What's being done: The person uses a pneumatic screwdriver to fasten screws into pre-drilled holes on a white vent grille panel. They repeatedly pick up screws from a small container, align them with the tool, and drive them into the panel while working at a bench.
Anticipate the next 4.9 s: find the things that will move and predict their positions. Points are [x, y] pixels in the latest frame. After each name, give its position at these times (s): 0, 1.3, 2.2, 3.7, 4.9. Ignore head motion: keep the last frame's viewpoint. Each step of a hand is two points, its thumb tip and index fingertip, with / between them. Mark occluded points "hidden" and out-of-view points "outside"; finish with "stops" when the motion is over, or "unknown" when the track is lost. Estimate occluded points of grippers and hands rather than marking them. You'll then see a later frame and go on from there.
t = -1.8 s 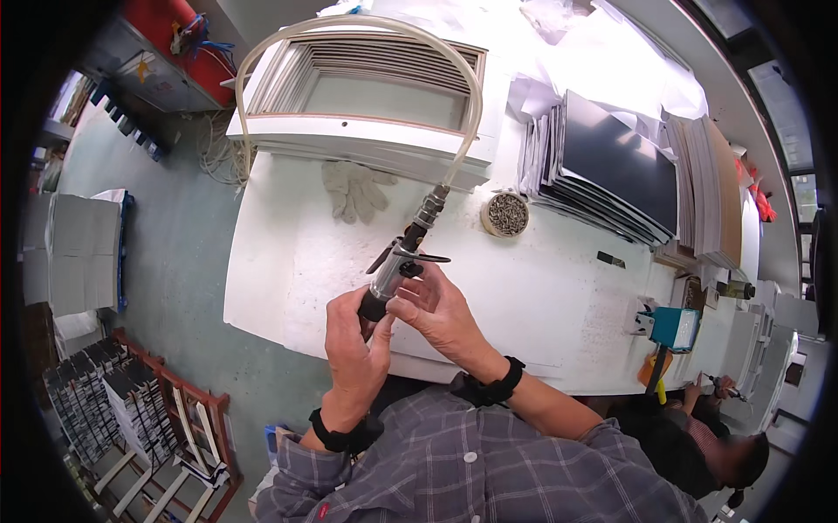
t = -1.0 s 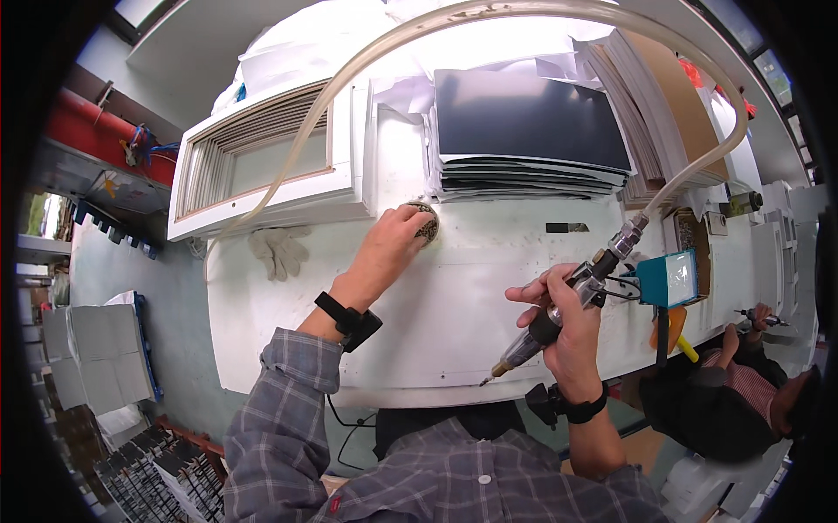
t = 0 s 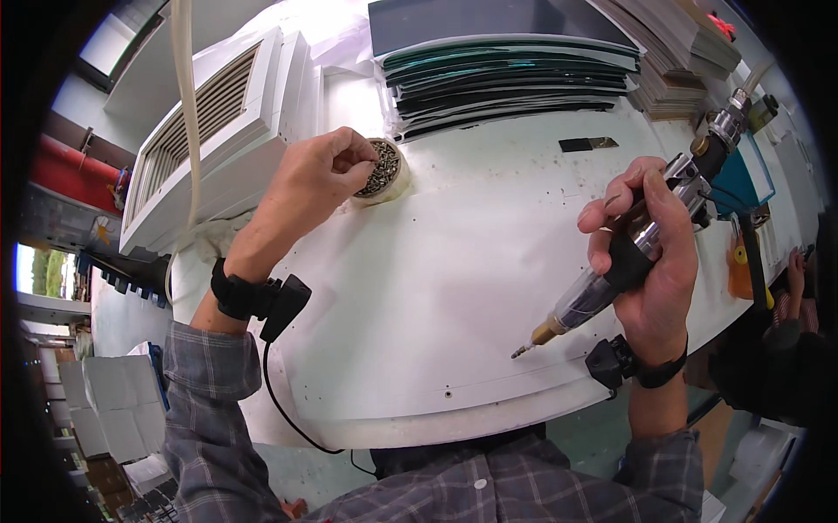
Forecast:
pneumatic screwdriver: [642, 235] [609, 324] [269, 429] [210, 435] [560, 250]
screwdriver bit with white wrap: [522, 350] [456, 385] [257, 450] [237, 467] hidden
small bunch of screws: [368, 162] [406, 274] stops
small metal screw: hidden hidden [365, 369] [309, 407] hidden
left hand: [367, 168]/[368, 161] [304, 366]/[310, 369] [321, 409]/[305, 381] [329, 409]/[310, 388] [356, 300]/[356, 280]
right hand: [667, 174]/[628, 182] [623, 274]/[582, 188] [215, 392]/[210, 361] [186, 422]/[198, 414] [398, 110]/[376, 15]

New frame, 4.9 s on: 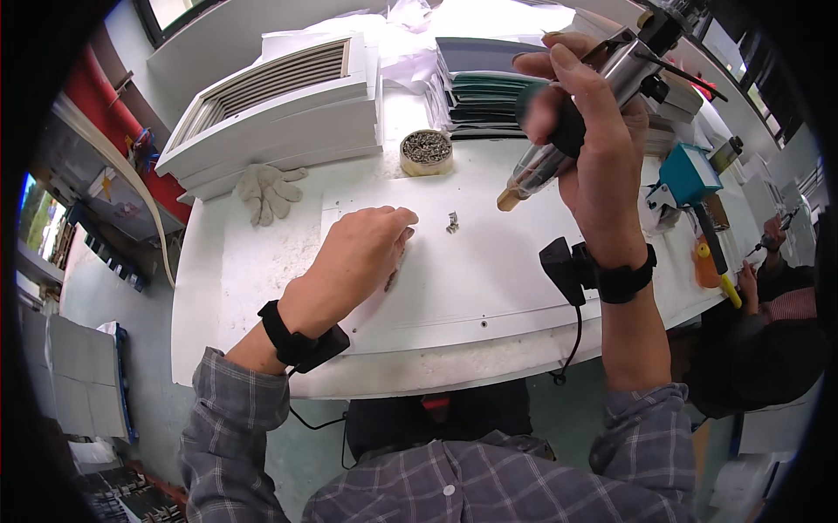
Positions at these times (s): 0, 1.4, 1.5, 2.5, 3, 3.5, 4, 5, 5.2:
pneumatic screwdriver: [592, 105] [551, 209] [551, 211] [522, 237] [522, 241] [507, 252] [529, 235] [573, 218] [600, 172]
screwdriver bit with white wrap: hidden [438, 325] [438, 326] [424, 349] [425, 346] [423, 353] [433, 336] [476, 324] [490, 274]
left hand: [407, 238]/[407, 224] [426, 338]/[427, 335] [426, 339]/[426, 336] [413, 356]/[415, 353] [419, 356]/[413, 351] [419, 356]/[415, 356] [428, 345]/[423, 333] [475, 335]/[478, 334] [439, 262]/[443, 244]
right hand: [569, 56]/[548, 41] [564, 151]/[548, 143] [564, 152]/[548, 144] [533, 173]/[512, 160] [538, 184]/[517, 166] [519, 205]/[499, 185] [547, 177]/[524, 155] [593, 176]/[566, 136] [609, 122]/[579, 88]

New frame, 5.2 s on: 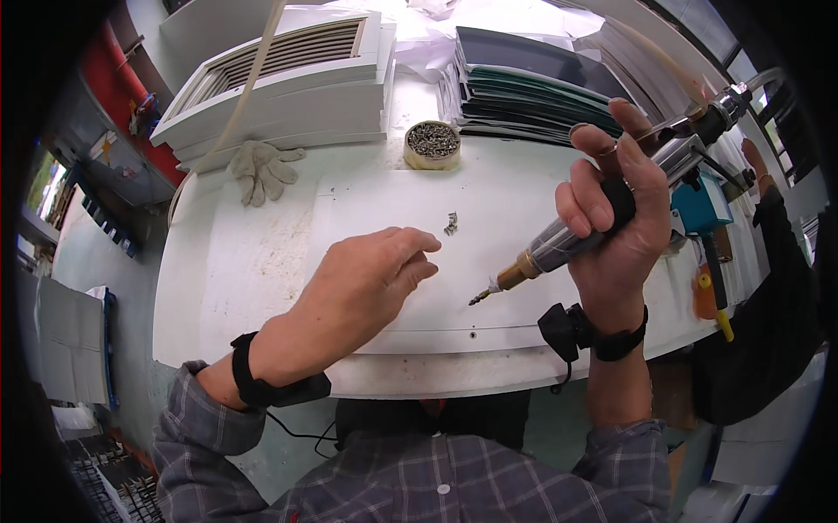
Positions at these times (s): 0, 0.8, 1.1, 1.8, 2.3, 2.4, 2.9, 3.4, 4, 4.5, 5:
pneumatic screwdriver: [618, 196] [602, 143] [602, 145] [543, 100] [444, 82] [442, 82] [434, 81] [406, 59] [349, 66] [334, 71] [333, 82]
screwdriver bit with white wrap: [483, 294] [492, 228] [492, 227] [403, 204] [327, 188] [325, 186] [321, 184] [308, 175] [309, 162] stops
small metal screw: hidden hidden [462, 235] [414, 231] [377, 229] [379, 226] [373, 223] [366, 214] [367, 198] [337, 185] [341, 190]
left hand: [429, 269]/[435, 249] [447, 215]/[445, 211] [456, 229]/[449, 225] [373, 212]/[376, 213] [339, 205]/[351, 222] [339, 203]/[350, 223] [336, 199]/[346, 225] [331, 200]/[346, 212] [330, 199]/[344, 189] [335, 218]/[335, 189] [335, 225]/[337, 190]
right hand: [637, 143]/[607, 99] [601, 95]/[580, 69] [604, 101]/[586, 74] [552, 36]/[530, 14] [437, 24]/[430, 7] [432, 24]/[427, 7] [426, 26]/[422, 9] [384, 17]/outside [307, 62]/[305, 53] [298, 69]/[298, 79] [293, 87]/[299, 99]

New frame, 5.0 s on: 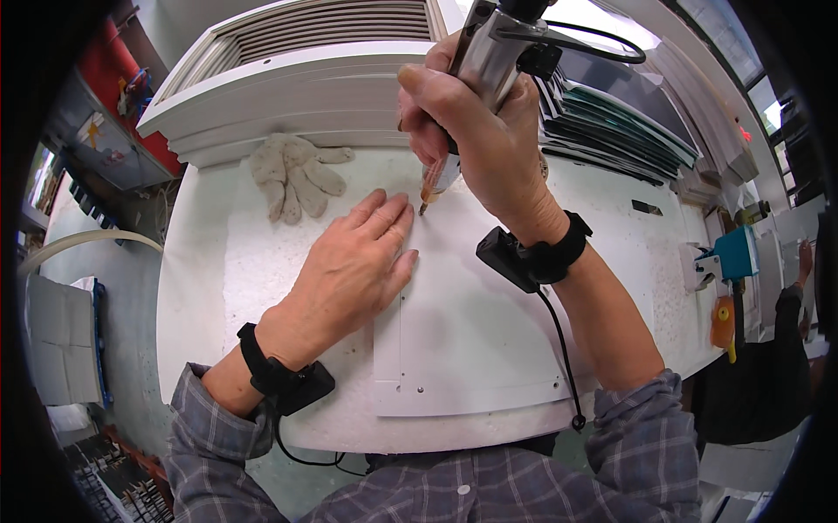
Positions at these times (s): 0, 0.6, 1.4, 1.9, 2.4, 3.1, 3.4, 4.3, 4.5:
pneumatic screwdriver: [477, 85] [692, 152] [722, 247] [740, 279] [755, 335] [752, 340] [757, 343] [754, 338] [746, 332]
screwdriver bit with white wrap: [424, 207] [581, 246] [624, 300] [653, 325] [688, 363] [695, 366] [710, 369] stops
small metal screw: hidden hidden hidden hidden [577, 344] [579, 345] [591, 342] [647, 359] [642, 358]
left hand: [407, 255]/[408, 209] [442, 278]/[455, 236] [522, 272]/[518, 266] [544, 286]/[538, 279] [628, 358]/[622, 348] [630, 357]/[627, 345] [628, 360]/[637, 346] [618, 366]/[641, 343] [618, 369]/[646, 342]
right hand: [409, 75]/[409, 93] [703, 89]/[661, 46] [736, 219]/[723, 173] [761, 252]/[749, 205] [774, 315]/[774, 284] [769, 325]/[769, 291] [761, 324]/[761, 294] [739, 329]/[739, 315] [730, 326]/[727, 322]

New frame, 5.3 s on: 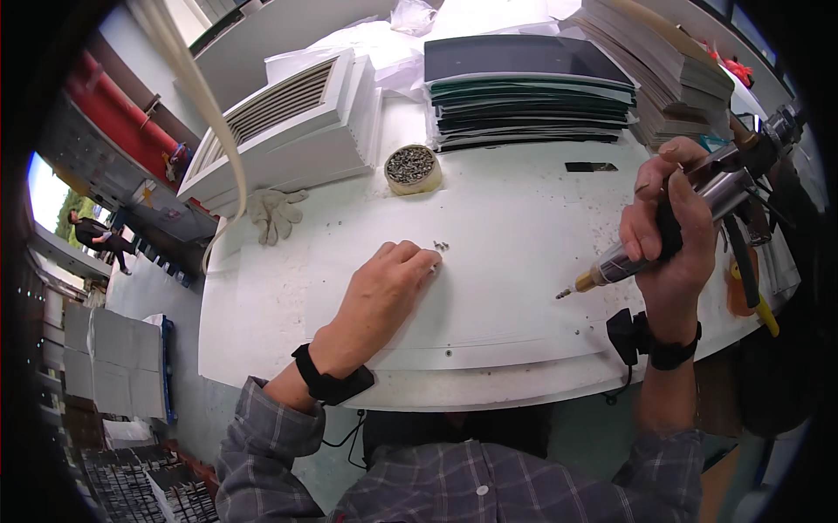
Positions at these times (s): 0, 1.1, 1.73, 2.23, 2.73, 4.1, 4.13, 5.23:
pneumatic screwdriver: [683, 216] [681, 208] [685, 186] [709, 199] [716, 197] [712, 203] [710, 202] [696, 199]
screwdriver bit with white wrap: [566, 292] [568, 289] [570, 259] [606, 228] [623, 233] [620, 247] [618, 247] [592, 247]
small metal screw: hidden hidden [538, 277] [549, 259] hidden [541, 281] stops
left hand: [426, 275]/[432, 263] [438, 272]/[429, 266] [485, 284]/[481, 273] [548, 272]/[547, 252] [544, 268]/[545, 257] [547, 280]/[544, 268] stops
right hand: [685, 175]/[662, 145] [681, 174]/[664, 147] [682, 151]/[665, 125] [699, 162]/[693, 141] [711, 161]/[703, 145] [717, 166]/[704, 150] [716, 167]/[704, 150] [705, 166]/[692, 156]

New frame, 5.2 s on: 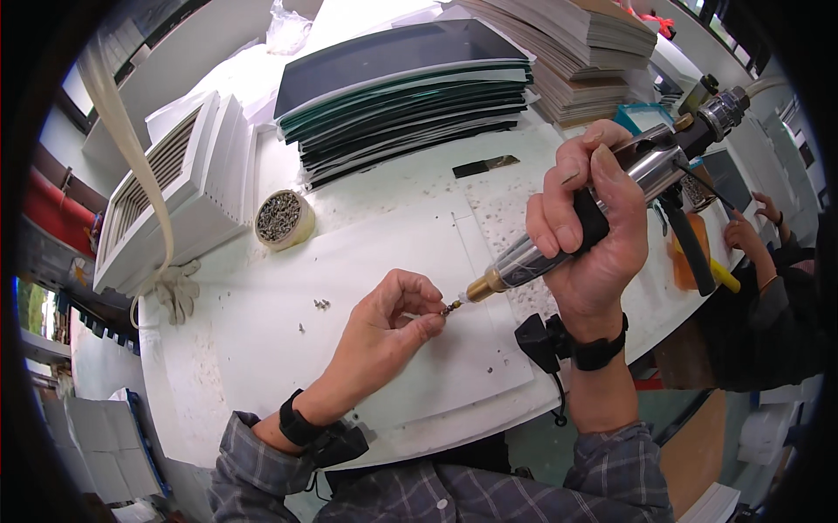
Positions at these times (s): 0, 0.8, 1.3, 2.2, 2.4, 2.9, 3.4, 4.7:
pneumatic screwdriver: [605, 203] [499, 82] [465, 81] [439, 91] [434, 92] [511, 84] [534, 150] [635, 229]
screwdriver bit with white wrap: [457, 303] [416, 210] [419, 194] [430, 201] [439, 202] [425, 216] [409, 290] [489, 351]
small metal screw: [445, 312] [438, 231] [439, 219] [431, 207] [439, 208] [449, 225] stops
small metal screw: [301, 327] hidden hidden hidden hidden hidden hidden [462, 348]
left hand: [440, 318]/[433, 297] [427, 236]/[426, 217] [428, 218]/[429, 201] [421, 264]/[428, 215] [423, 271]/[428, 219] [389, 283]/[405, 242] [299, 336]/[302, 320] [450, 348]/[446, 334]
right hand: [614, 154]/[593, 141] [446, 54]/[441, 46] [409, 72]/[408, 69] [382, 105]/[406, 123] [377, 107]/[393, 120] [466, 24]/[457, 26] [512, 80]/[479, 74] [651, 177]/[627, 170]

